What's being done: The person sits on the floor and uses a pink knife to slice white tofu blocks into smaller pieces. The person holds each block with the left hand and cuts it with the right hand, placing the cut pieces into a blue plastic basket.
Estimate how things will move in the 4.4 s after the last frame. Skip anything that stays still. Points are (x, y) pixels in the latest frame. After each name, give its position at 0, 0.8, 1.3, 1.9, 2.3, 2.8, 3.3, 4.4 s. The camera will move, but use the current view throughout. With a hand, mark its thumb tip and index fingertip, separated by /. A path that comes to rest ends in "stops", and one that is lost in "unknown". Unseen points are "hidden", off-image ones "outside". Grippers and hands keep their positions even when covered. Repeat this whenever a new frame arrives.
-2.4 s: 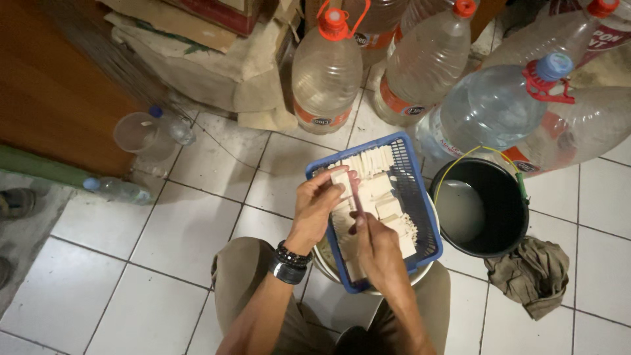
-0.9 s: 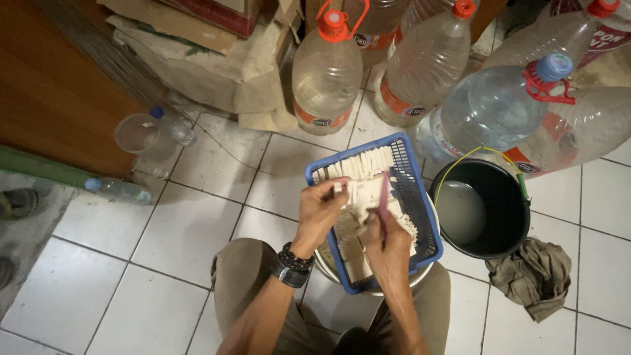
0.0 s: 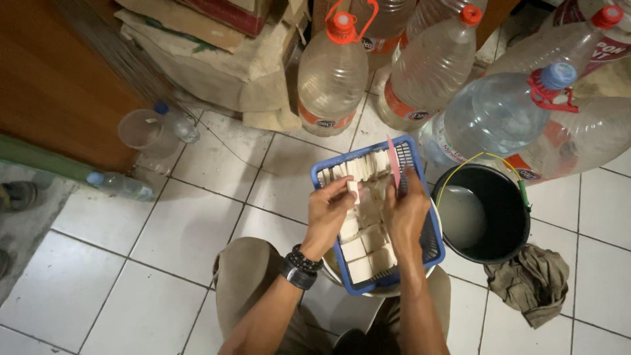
pink knife: (396, 172) (365, 215) (401, 191) (455, 182) (481, 241) (472, 249) (436, 240) (376, 216)
white tofu block: (352, 190) (360, 192) (371, 194) hidden hidden hidden hidden hidden
white tofu block: (394, 210) (394, 210) (394, 210) (394, 210) (395, 209) (396, 208) (377, 200) (358, 193)
left hand: (354, 193)/(356, 176) (358, 199)/(365, 183) (374, 198)/(369, 174) (370, 202)/(370, 193) (392, 235)/(404, 219) (393, 241)/(397, 233) (377, 200)/(377, 190) (364, 195)/(370, 176)
right hand: (392, 181)/(406, 167) (361, 224)/(348, 236) (379, 199)/(390, 192) (432, 186)/(434, 179) (460, 232)/(460, 225) (450, 242)/(449, 235) (413, 247)/(410, 239) (377, 230)/(374, 225)

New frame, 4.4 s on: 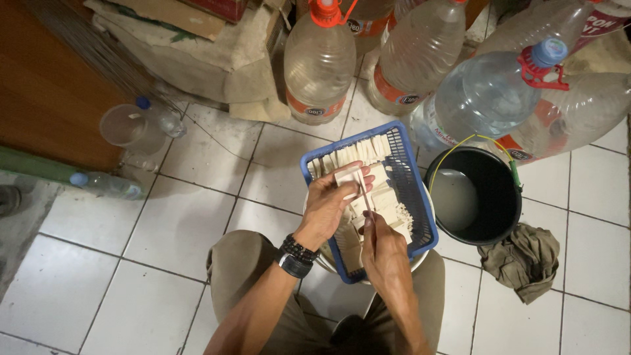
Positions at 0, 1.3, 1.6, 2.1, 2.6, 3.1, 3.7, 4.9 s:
pink knife: (369, 205) (365, 205) (392, 196) (361, 168) (380, 191) (361, 195) (365, 194) (378, 170)
white tofu block: (349, 182) (341, 184) (343, 183) (312, 163) (334, 161) (342, 168) (340, 173) (319, 160)
left hand: (356, 184)/(361, 165) (357, 188)/(359, 174) (359, 190)/(360, 173) (325, 158)/(314, 151) (336, 156)/(341, 141) (347, 172)/(354, 155) (351, 174)/(351, 157) (330, 161)/(324, 153)
right hand: (370, 220)/(367, 214) (361, 215)/(352, 218) (384, 202)/(382, 191) (344, 177)/(351, 163) (375, 203)/(372, 190) (364, 209)/(360, 203) (365, 207)/(351, 213) (356, 178)/(363, 167)

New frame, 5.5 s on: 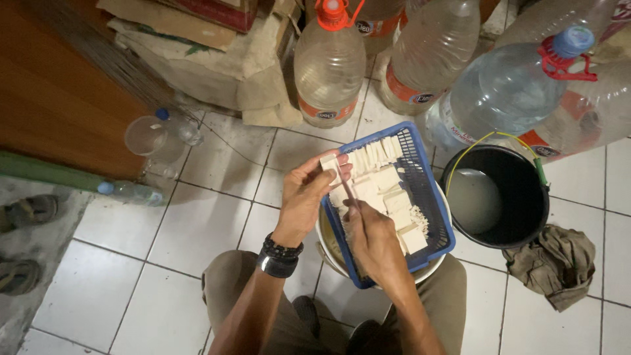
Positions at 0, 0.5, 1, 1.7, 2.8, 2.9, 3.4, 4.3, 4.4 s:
pink knife: (349, 193) (352, 193) (362, 196) (381, 185) (358, 193) (359, 192) (361, 199) (364, 199) (389, 191)
white tofu block: (330, 168) (342, 171) (336, 174) (346, 181) (346, 167) (346, 166) (354, 174) stops
left hand: (333, 172)/(338, 153) (346, 178)/(353, 161) (345, 176)/(346, 160) (350, 187)/(355, 171) (348, 176)/(353, 154) (348, 177)/(353, 153) (355, 183)/(363, 163) (351, 181)/(356, 164) (348, 184)/(354, 165)
right hand: (355, 211)/(349, 203) (353, 208)/(349, 205) (363, 208)/(354, 210) (360, 196)/(369, 185) (360, 209)/(356, 207) (362, 210)/(357, 208) (362, 210)/(354, 209) (362, 214)/(351, 218) (376, 204)/(373, 198)

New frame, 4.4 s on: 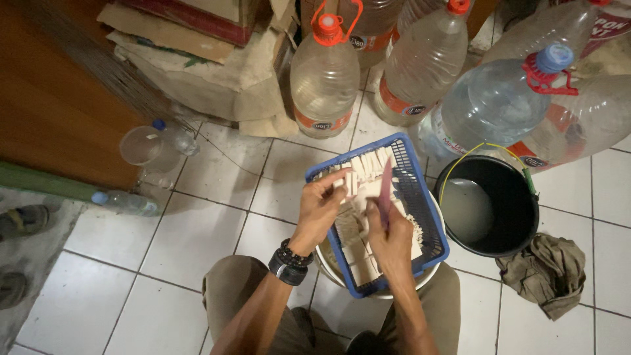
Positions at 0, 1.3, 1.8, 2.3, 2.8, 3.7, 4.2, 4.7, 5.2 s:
pink knife: (385, 195) (354, 200) (388, 186) (397, 162) (428, 199) (430, 216) (425, 212) (371, 211) (362, 208)
white tofu block: (350, 182) (344, 175) (369, 186) hidden hidden hidden hidden hidden hidden
white tofu block: hidden hidden hidden hidden hidden (363, 191) (362, 189) (345, 185) (344, 185)
left hand: (345, 189)/(351, 170) (346, 185)/(348, 169) (361, 194)/(365, 174) (349, 185)/(351, 177) (369, 208)/(367, 199) (357, 204)/(367, 192) (359, 195)/(357, 185) (348, 182)/(355, 170) (351, 189)/(358, 173)
right hand: (372, 208)/(370, 202) (356, 212)/(351, 213) (366, 194)/(376, 186) (385, 166)/(393, 155) (407, 209)/(410, 200) (411, 223)/(413, 215) (404, 223)/(404, 213) (374, 225)/(366, 220) (365, 223)/(362, 225)

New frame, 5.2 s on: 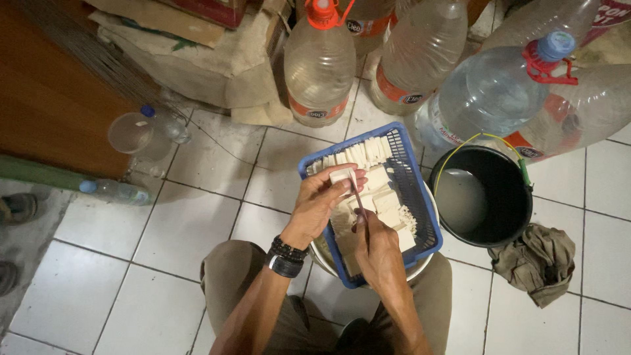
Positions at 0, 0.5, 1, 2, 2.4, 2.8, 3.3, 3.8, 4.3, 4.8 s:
pink knife: (359, 201) (359, 205) (360, 208) (390, 196) (398, 179) (406, 161) (362, 202) (364, 203) (366, 206) (370, 205)
white tofu block: (341, 178) (345, 182) (342, 187) (342, 188) (357, 193) (346, 186) (346, 180) (351, 183) (343, 187) (339, 183)
left hand: (348, 183)/(355, 166) (354, 187)/(363, 175) (353, 190)/(360, 174) (354, 191)/(357, 176) (365, 193)/(364, 177) (347, 179)/(352, 170) (348, 184)/(357, 167) (355, 188)/(365, 174) (356, 186)/(363, 176) (348, 182)/(346, 164)
right hand: (361, 217)/(358, 218) (358, 216)/(351, 221) (362, 221)/(343, 230) (380, 208)/(376, 201) (377, 191)/(383, 185) (391, 171)/(404, 156) (365, 219)/(361, 215) (363, 217)/(362, 218) (365, 220)/(348, 226) (367, 217)/(352, 217)

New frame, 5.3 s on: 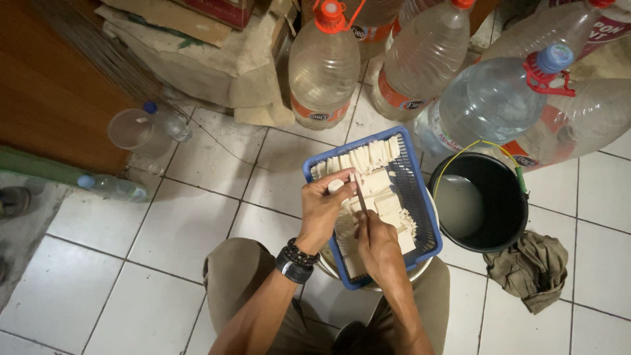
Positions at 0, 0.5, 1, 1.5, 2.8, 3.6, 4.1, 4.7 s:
pink knife: (362, 202) (393, 187) (406, 150) (365, 201) (363, 204) (366, 155) (347, 195) (370, 194)
white tofu block: (339, 185) (355, 190) (355, 185) (351, 178) (347, 184) (322, 178) (334, 170) (340, 180)
left hand: (355, 185)/(354, 170) (365, 197)/(363, 175) (364, 190)/(363, 179) (353, 188)/(359, 169) (356, 188)/(361, 174) (330, 175)/(323, 163) (335, 179)/(341, 162) (341, 186)/(345, 168)
right hand: (362, 216)/(358, 218) (371, 198)/(377, 193) (389, 157)/(406, 144) (368, 217)/(364, 217) (361, 217)/(350, 223) (351, 173)/(361, 158) (352, 211)/(348, 206) (357, 209)/(354, 204)

